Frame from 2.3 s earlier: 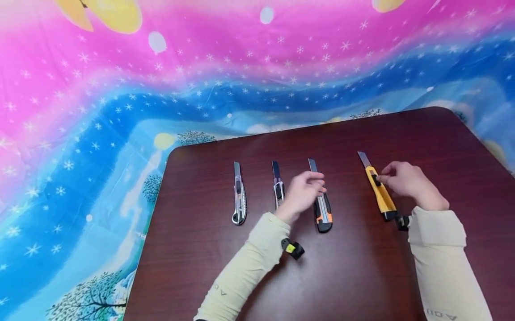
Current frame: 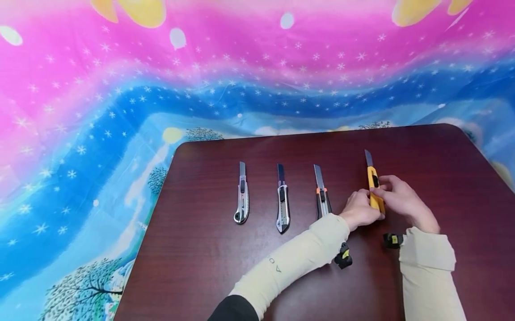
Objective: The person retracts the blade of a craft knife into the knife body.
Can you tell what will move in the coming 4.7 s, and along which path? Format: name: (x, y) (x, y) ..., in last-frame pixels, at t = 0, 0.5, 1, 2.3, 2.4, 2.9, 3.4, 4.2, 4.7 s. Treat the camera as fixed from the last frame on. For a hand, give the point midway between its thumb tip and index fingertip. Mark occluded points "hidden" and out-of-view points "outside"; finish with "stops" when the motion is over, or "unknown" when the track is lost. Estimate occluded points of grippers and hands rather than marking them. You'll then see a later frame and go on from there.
yellow craft knife: (374, 186) (351, 175) (320, 171) (293, 178) (294, 179) stops
left hand: (383, 206) (356, 194) (327, 190) (303, 202) (302, 202) (307, 203) (307, 205) (308, 208) (305, 209)
right hand: (380, 183) (355, 170) (323, 165) (293, 171) (292, 171) (294, 171) (297, 167) (297, 163) (295, 164)

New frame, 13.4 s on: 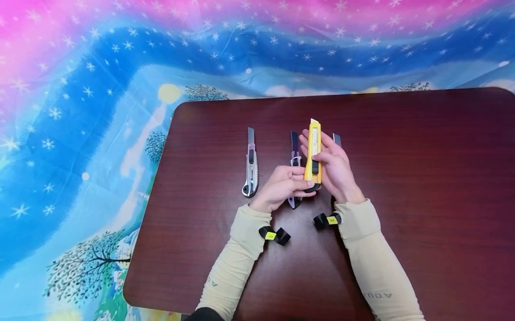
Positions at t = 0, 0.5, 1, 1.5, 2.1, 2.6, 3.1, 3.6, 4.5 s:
yellow craft knife: (314, 154) (313, 150) (312, 146) (312, 147) (313, 149) (311, 147) (312, 148) (318, 150) (349, 146)
left hand: (319, 178) (316, 175) (315, 174) (315, 173) (314, 170) (313, 169) (316, 172) (319, 175) (327, 180)
right hand: (315, 141) (312, 141) (310, 141) (311, 142) (312, 143) (310, 144) (311, 145) (314, 146) (349, 143)

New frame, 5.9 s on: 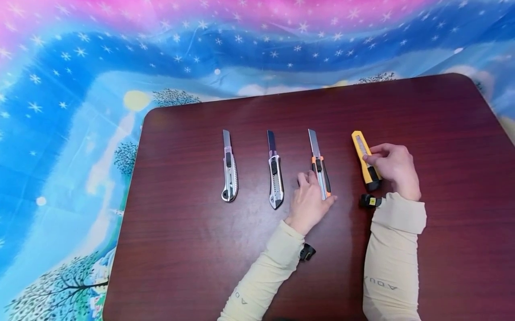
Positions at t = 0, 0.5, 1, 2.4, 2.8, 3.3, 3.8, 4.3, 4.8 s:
orange and black craft knife: (319, 173) (319, 173) (319, 173) (319, 173) (319, 173) (318, 176) (316, 175) (318, 168) (319, 161)
right hand: (369, 154) (370, 157) (372, 159) (370, 157) (362, 150) (323, 169) (322, 168) (323, 151) (309, 145)

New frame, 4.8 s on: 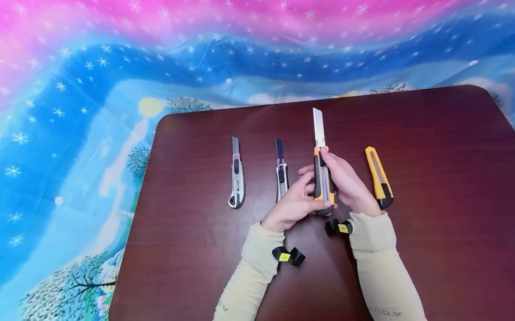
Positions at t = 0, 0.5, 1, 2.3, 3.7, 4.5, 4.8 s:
left hand: (333, 188) (338, 202) (339, 204) (335, 203) (334, 200) stops
right hand: (317, 154) (327, 155) (325, 154) stops

